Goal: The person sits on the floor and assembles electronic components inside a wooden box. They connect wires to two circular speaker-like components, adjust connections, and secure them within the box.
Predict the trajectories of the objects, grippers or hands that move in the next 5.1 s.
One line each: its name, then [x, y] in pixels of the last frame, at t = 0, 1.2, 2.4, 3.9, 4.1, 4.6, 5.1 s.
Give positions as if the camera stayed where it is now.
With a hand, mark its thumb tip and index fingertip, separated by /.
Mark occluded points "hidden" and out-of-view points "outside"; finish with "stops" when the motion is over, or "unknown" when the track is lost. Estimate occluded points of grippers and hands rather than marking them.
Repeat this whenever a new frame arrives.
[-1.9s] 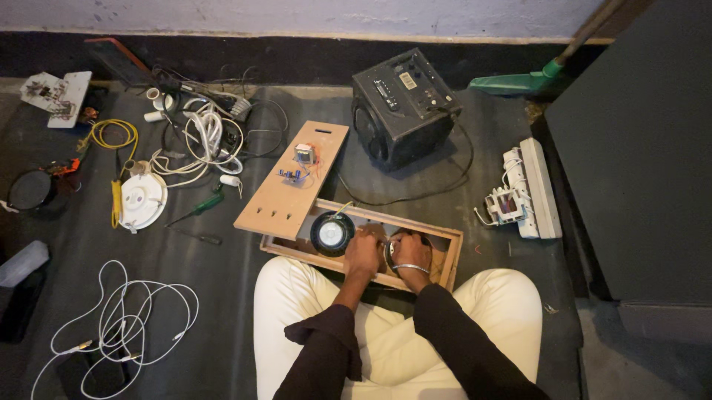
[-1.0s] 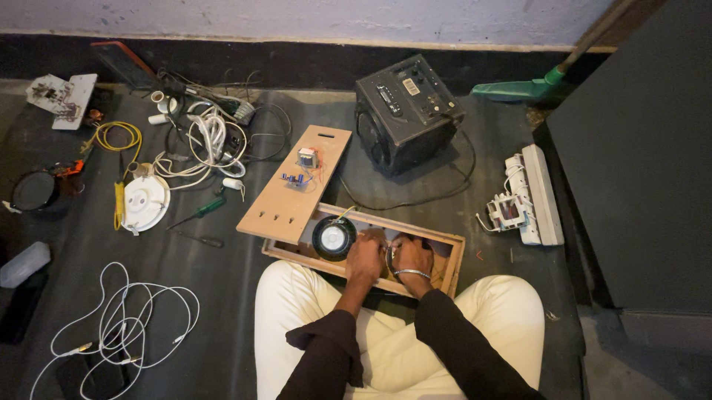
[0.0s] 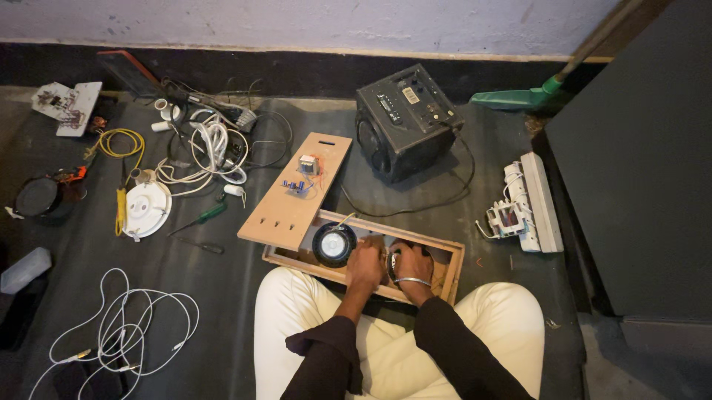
left hand: [383, 258]/[378, 249] [380, 255]/[379, 243] [386, 256]/[388, 249] [385, 257]/[391, 248] [385, 259]/[394, 251] [378, 248]/[381, 242] [378, 249]/[379, 244]
right hand: [395, 257]/[393, 248] [397, 263]/[389, 250] [391, 295]/[408, 279] [405, 270]/[410, 250] [409, 267]/[409, 240] stops

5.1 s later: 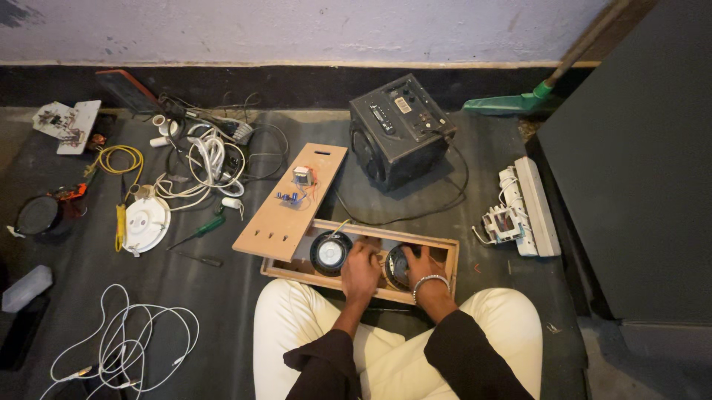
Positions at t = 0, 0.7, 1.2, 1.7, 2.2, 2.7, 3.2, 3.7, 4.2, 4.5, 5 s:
left hand: [374, 255]/[375, 251] [378, 260]/[377, 252] [370, 244]/[373, 243] [354, 242]/[354, 242] [361, 245]/[364, 239] [349, 246]/[347, 242] [346, 244]/[339, 238] [345, 244]/[335, 238] [345, 244]/[338, 235] [346, 244]/[340, 235] [358, 245]/[362, 239]
right hand: [408, 275]/[406, 250] [418, 274]/[413, 247] [404, 247]/[416, 245] [434, 230]/[424, 227] [413, 248]/[412, 235] [423, 259]/[414, 253] [400, 284]/[394, 280] [394, 274]/[394, 264] [396, 270]/[398, 267] [402, 261]/[406, 258] [402, 254]/[407, 250]

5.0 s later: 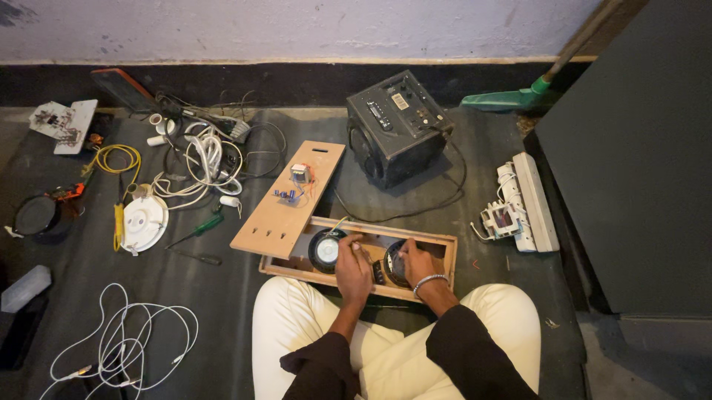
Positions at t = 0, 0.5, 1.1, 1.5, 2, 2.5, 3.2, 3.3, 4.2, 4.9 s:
small circuit board with thin wires: [378, 271] [381, 274] [380, 270] [385, 268] [392, 265] stops
left hand: [356, 244]/[360, 239] [360, 250]/[361, 248] [363, 245]/[354, 246] [360, 251]/[352, 235] [392, 261]/[391, 253] [383, 257]/[385, 249] stops

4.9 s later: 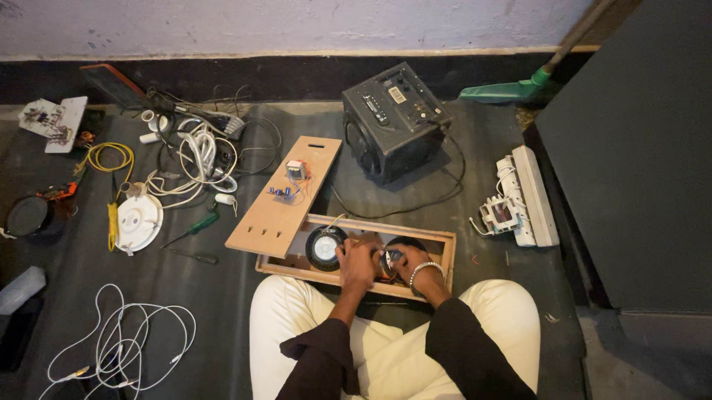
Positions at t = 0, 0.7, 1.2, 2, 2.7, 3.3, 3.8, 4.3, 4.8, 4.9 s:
right hand: [396, 261]/[391, 248] [391, 266]/[389, 248] [390, 270]/[388, 251] [388, 270]/[387, 250] [387, 270]/[385, 249] [384, 276]/[382, 252] [384, 272]/[385, 253] [388, 273]/[387, 250] [394, 272]/[385, 262] [395, 266]/[387, 257]

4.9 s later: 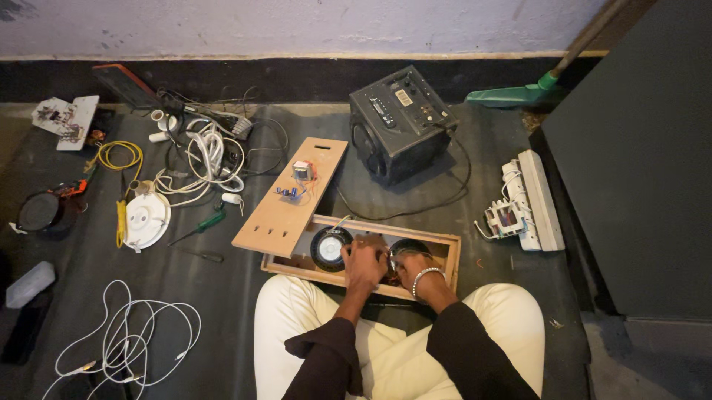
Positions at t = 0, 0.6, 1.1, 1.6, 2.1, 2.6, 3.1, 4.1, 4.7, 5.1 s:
small circuit board with thin wires: [392, 259] [392, 260] [392, 261] [397, 260] [396, 264] [394, 268] [393, 273] [385, 261] stops
left hand: [384, 256]/[384, 250] [385, 255]/[382, 249] [379, 248]/[377, 242] [370, 250]/[371, 244] [359, 250]/[360, 243] [364, 253]/[364, 245] [359, 246]/[359, 240] [375, 247]/[376, 241] [370, 243]/[371, 236] [377, 248]/[376, 243]
right hand: [401, 268]/[393, 259] [400, 271]/[391, 255] [405, 273]/[393, 256] [408, 260]/[407, 249] [397, 270]/[393, 257] [393, 275]/[389, 260] [395, 273]/[394, 267] [381, 273]/[386, 245] [394, 252]/[392, 249] [393, 255]/[388, 249]

